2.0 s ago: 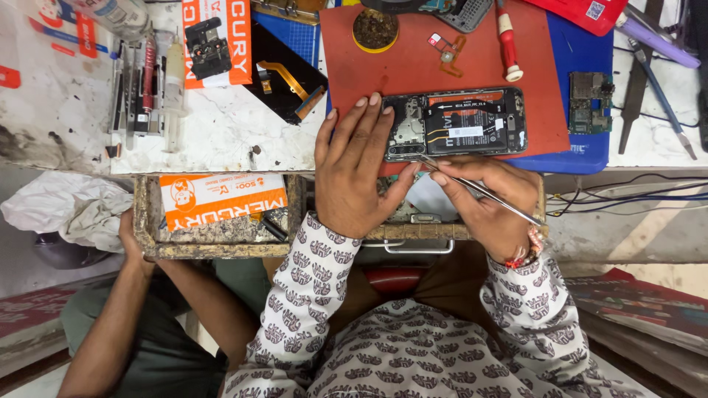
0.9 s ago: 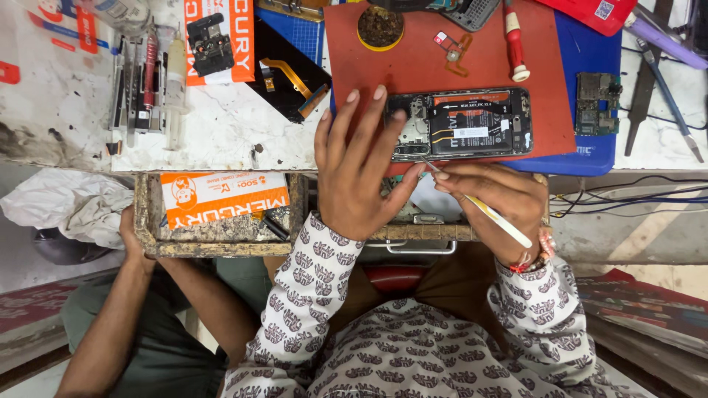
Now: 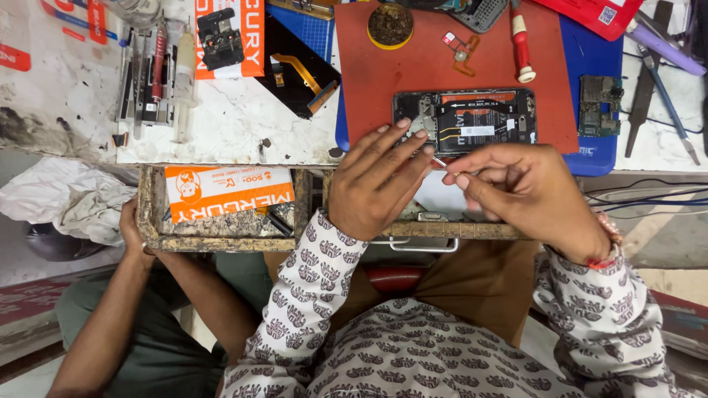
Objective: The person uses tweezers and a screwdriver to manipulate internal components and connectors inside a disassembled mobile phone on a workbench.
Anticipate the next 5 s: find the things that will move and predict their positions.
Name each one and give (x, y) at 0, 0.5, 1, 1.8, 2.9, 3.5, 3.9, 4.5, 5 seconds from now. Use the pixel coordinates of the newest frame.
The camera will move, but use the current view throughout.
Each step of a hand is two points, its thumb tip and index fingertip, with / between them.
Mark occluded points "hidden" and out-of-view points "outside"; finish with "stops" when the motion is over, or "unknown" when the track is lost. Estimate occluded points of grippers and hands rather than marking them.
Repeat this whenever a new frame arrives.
metal tweezers: (451, 172) (440, 159) (460, 171) (439, 159) hidden (468, 171) (456, 167) (421, 160) (444, 206)
left hand: (424, 171)/(429, 146) (424, 165)/(420, 132) (424, 164)/(419, 132) (423, 166)/(418, 133) (427, 170)/(429, 141) (412, 164)/(394, 116) (410, 164)/(390, 117) (411, 163)/(389, 114) (418, 184)/(424, 161)
right hand: (463, 186)/(449, 167) (467, 187)/(449, 165) (466, 192)/(440, 163) (460, 190)/(443, 159) (449, 205)/(446, 183) (454, 181)/(439, 149) (446, 172)/(435, 157) (442, 170)/(434, 153) (459, 206)/(436, 173)

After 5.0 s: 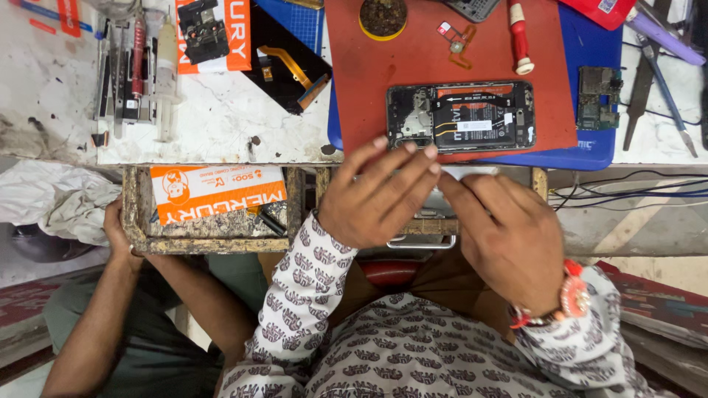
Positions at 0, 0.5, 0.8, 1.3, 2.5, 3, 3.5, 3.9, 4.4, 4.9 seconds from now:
metal tweezers: (449, 211) (469, 249) (470, 280) (487, 266) (508, 238) (521, 230) (551, 205) (485, 201) (478, 186) (455, 185)
opened phone with exposed battery: (460, 116) (460, 116) (460, 116) (460, 116) (460, 116) (460, 116) (464, 124) (468, 127) stops
left hand: (423, 188)/(429, 164) (452, 247)/(446, 225) (437, 268)/(437, 243) (474, 268)/(480, 237) (404, 202)/(395, 213) (428, 166)/(389, 74) (432, 180)/(391, 72) (440, 183)/(388, 113) (434, 186)/(382, 109) (428, 176)/(386, 104)
right hand: (464, 211)/(442, 178) (506, 280)/(479, 239) (504, 283)/(484, 260) (527, 264)/(510, 249) (521, 248)/(521, 226) (538, 234)/(517, 215) (564, 205)/(564, 164) (468, 193)/(481, 164) (448, 170)/(460, 151) (429, 151)/(437, 148)

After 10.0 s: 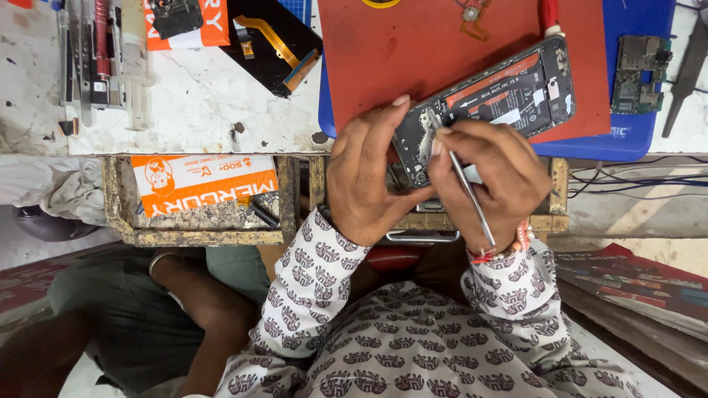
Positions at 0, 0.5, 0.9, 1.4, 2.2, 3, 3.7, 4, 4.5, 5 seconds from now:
metal tweezers: (465, 182) (470, 183) (466, 184) (465, 184) (465, 182) (466, 183) (463, 184) (464, 182) (465, 182) (488, 177)
right hand: (435, 143)/(447, 135) (442, 148)/(451, 136) (437, 149)/(448, 139) (437, 149)/(447, 142) (442, 149)/(453, 137) (438, 149)/(447, 141) (438, 152)/(448, 138) (438, 147)/(450, 134) (440, 144)/(450, 132) (467, 139)/(479, 138)

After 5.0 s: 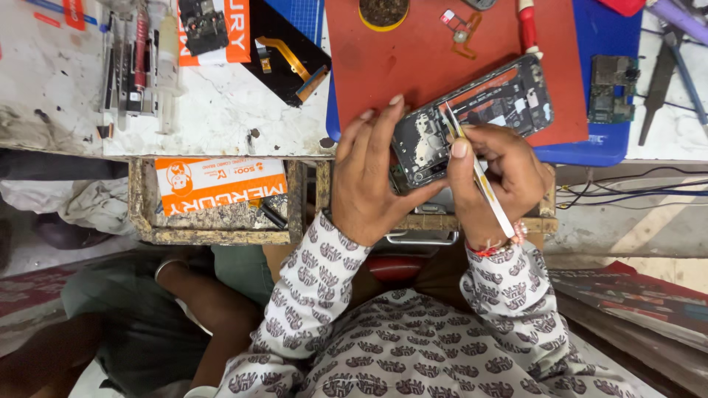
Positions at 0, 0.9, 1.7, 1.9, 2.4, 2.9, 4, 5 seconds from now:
metal tweezers: (479, 172) (508, 169) (508, 170) (502, 170) (497, 169) (493, 168) (488, 173) (467, 206)
left hand: (444, 182)/(396, 100) (432, 111)/(424, 107) (425, 115)/(432, 103) (418, 125)/(429, 102) (409, 118)/(415, 106) (346, 103)/(332, 101) (423, 192)/(374, 101) (422, 189)/(375, 101)
right hand: (459, 138)/(470, 137) (499, 136)/(512, 128) (499, 131)/(507, 117) (493, 131)/(502, 117) (487, 132)/(495, 116) (482, 132)/(490, 118) (459, 141)/(481, 123) (425, 175)/(450, 181)

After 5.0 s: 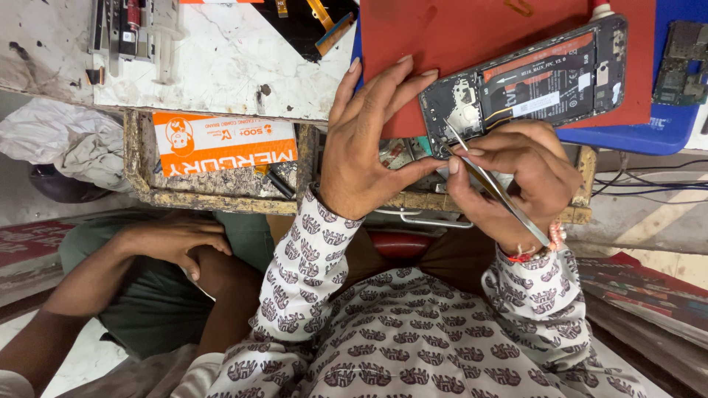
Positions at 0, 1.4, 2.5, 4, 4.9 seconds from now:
metal tweezers: (498, 188) (479, 153) (478, 154) (475, 155) (511, 155)
left hand: (446, 166)/(406, 59) (440, 166)/(407, 70) (438, 166)/(404, 76) (437, 166)/(404, 76) (440, 167)/(417, 74)
right hand: (453, 150)/(482, 159) (446, 112)/(471, 127) (447, 123)/(472, 133) (441, 120)/(468, 132) (482, 114)/(518, 122)

